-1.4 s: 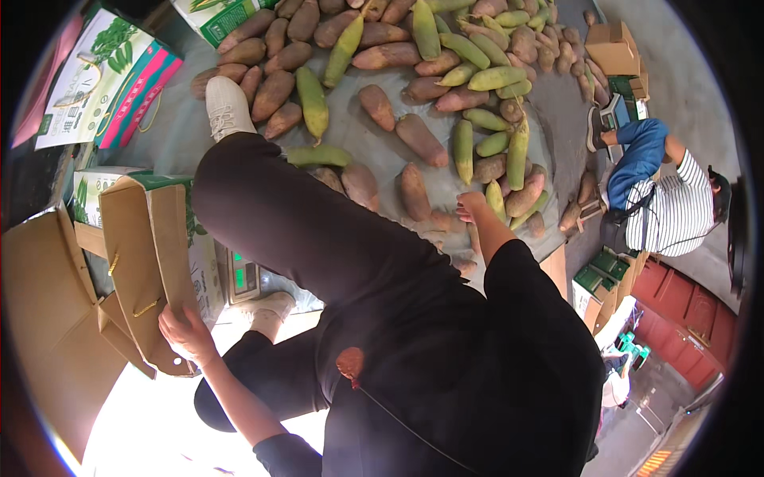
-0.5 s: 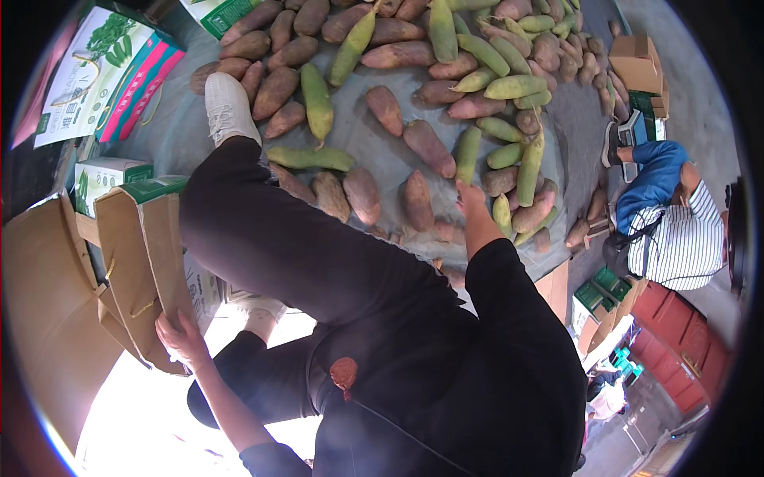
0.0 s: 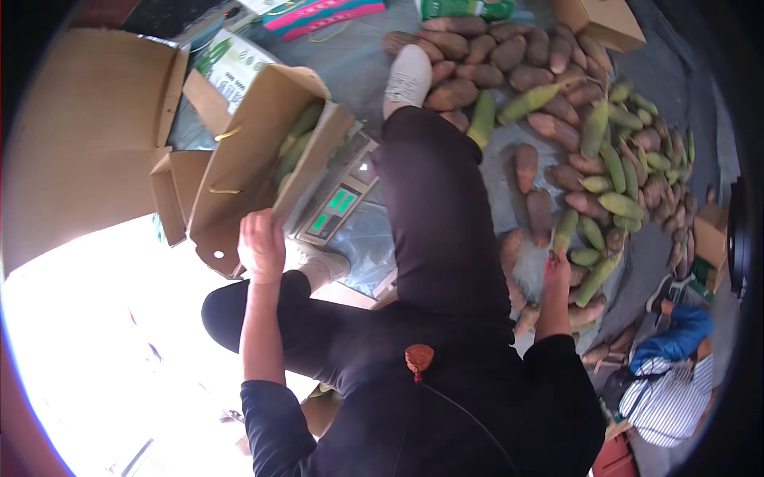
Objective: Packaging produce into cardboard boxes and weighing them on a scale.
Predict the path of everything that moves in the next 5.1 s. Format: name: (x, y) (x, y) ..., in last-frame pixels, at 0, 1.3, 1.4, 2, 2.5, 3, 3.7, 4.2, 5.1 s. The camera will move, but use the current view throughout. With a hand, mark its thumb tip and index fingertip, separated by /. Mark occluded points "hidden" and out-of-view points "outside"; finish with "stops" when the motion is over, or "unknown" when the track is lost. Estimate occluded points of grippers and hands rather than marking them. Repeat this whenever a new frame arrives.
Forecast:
pale green radish: (558, 302) (558, 302) (558, 302) (552, 305) (548, 307) (537, 291) (543, 313) (592, 207) (266, 173)
left hand: (276, 222)/(271, 212) (270, 209)/(257, 201) (268, 209)/(255, 199) (279, 201)/(266, 193) (268, 214)/(259, 208) (269, 217)/(262, 210) (279, 219)/(270, 212) (265, 252)/(260, 236) (254, 246)/(254, 235)
right hand: (561, 249)/(557, 248) (497, 135)/(497, 127) (502, 191)/(502, 189) (565, 294)/(565, 295) (548, 297)/(564, 290) (545, 293)/(548, 283) (548, 297)/(557, 288) (591, 212)/(600, 202) (350, 72)/(351, 59)

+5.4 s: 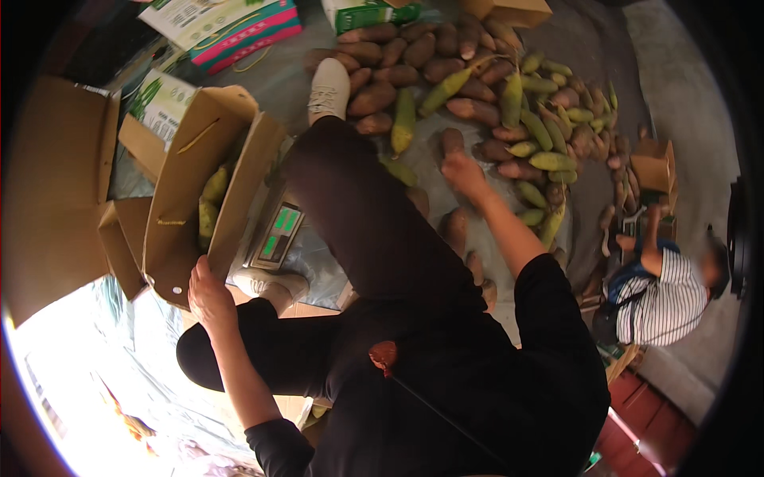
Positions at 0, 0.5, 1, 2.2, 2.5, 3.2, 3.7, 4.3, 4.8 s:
long green radish: (399, 171) (399, 171) (399, 171) (420, 138) (394, 67) (234, 160) stops
right hand: (444, 169)/(444, 165) (432, 222)/(434, 218) (375, 162)/(378, 155) (420, 140)/(428, 126) (401, 79)/(406, 50) (272, 107)/(267, 83) (447, 203)/(449, 204) (433, 207)/(434, 204) (410, 172)/(412, 177)

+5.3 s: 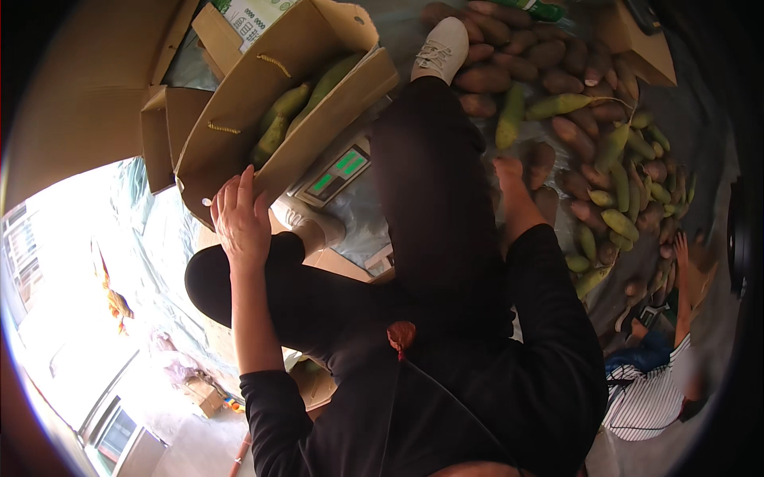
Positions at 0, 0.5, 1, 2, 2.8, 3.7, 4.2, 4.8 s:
cardboard gift box with yellow handles: (284, 110) (274, 124) (266, 140) (255, 136) (264, 125) (273, 130) (285, 129) (265, 127)
plump green radish: (510, 117) (510, 140) (512, 158) (546, 128) (260, 105) stops
left hand: (260, 195)/(248, 167) (258, 191)/(245, 165) (254, 193)/(239, 168) (252, 193)/(237, 169) (257, 193)/(245, 171) (251, 192)/(241, 171) (253, 192)/(243, 168) (261, 177)/(258, 160)
right hand: (492, 157)/(496, 164) (518, 179)/(518, 179) (533, 190)/(530, 188) (585, 131)/(574, 115) (509, 99)/(506, 97) (487, 218)/(486, 219) (484, 224)/(484, 225) (468, 214)/(469, 217)

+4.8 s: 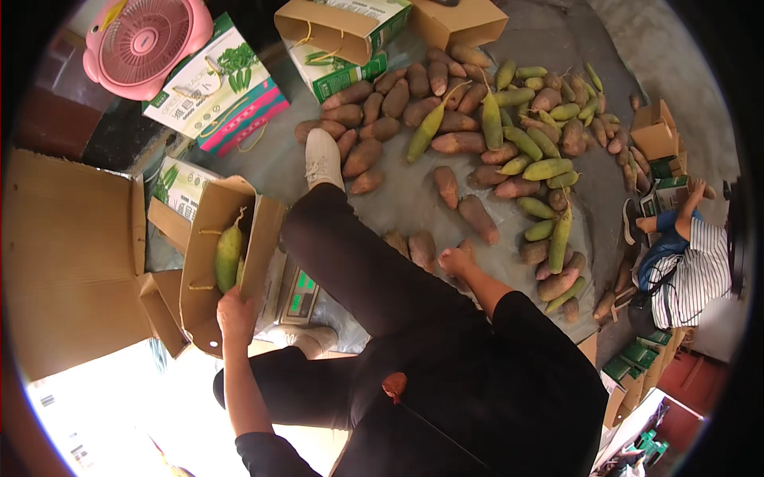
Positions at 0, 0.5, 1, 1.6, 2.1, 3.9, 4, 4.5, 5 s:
cardboard gift box with yellow handles: (233, 265) (204, 289) (214, 376) (319, 428) (306, 436) stops
cardboard gift box with yellow handles: (340, 27) (340, 27) (340, 27) (340, 27) (340, 27) (338, 3) outside outside (182, 10)
left hand: (250, 301)/(244, 291) (225, 298)/(216, 292) (235, 391)/(231, 387) (323, 449)/(321, 448) (259, 384)/(257, 377) (227, 324)/(238, 325) (227, 324)/(238, 325) (222, 338)/(233, 334) (219, 332)/(217, 323)
right hand: (437, 259)/(441, 260) (464, 254)/(465, 258) (477, 236)/(473, 236) (451, 250)/(452, 248) (446, 262)/(446, 257) (431, 33)/(433, 23) (448, 36)/(451, 29) (486, 68)/(480, 65) (394, 63)/(379, 70)

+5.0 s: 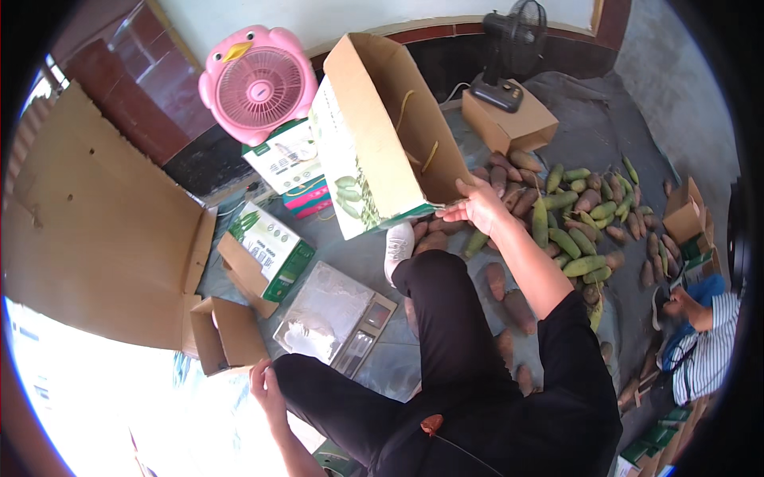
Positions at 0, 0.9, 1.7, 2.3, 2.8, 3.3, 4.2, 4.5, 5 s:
cardboard gift box with yellow handles: (382, 134) (291, 308) (296, 320) (304, 324) (309, 315) (299, 315) (296, 316) (300, 317) (303, 319)
left hand: (270, 371)/(269, 363) (276, 357)/(277, 335) (301, 350)/(295, 347) (310, 353)/(307, 351) (310, 351)/(309, 349) (312, 349)/(310, 344) stops
right hand: (458, 178)/(446, 181) (351, 263)/(339, 255) (482, 289)/(481, 288) (508, 213)/(519, 209) (505, 198)/(503, 201) (485, 199)/(481, 210) (281, 253)/(283, 258) (275, 293)/(279, 290) (431, 221)/(430, 219)

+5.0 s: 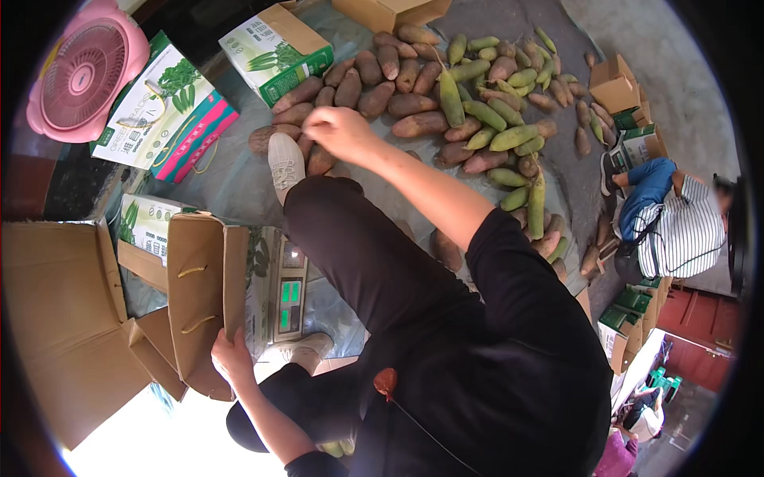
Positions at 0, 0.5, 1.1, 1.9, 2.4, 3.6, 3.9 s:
small green radish: (480, 140) (480, 140) (481, 137) (419, 131) (324, 131) hidden hidden
right hand: (308, 130)/(307, 128) (451, 160)/(452, 159) (467, 161)/(467, 150) (452, 150)/(451, 147) (349, 107)/(341, 103) (242, 138)/(238, 133) (397, 148)/(398, 144)

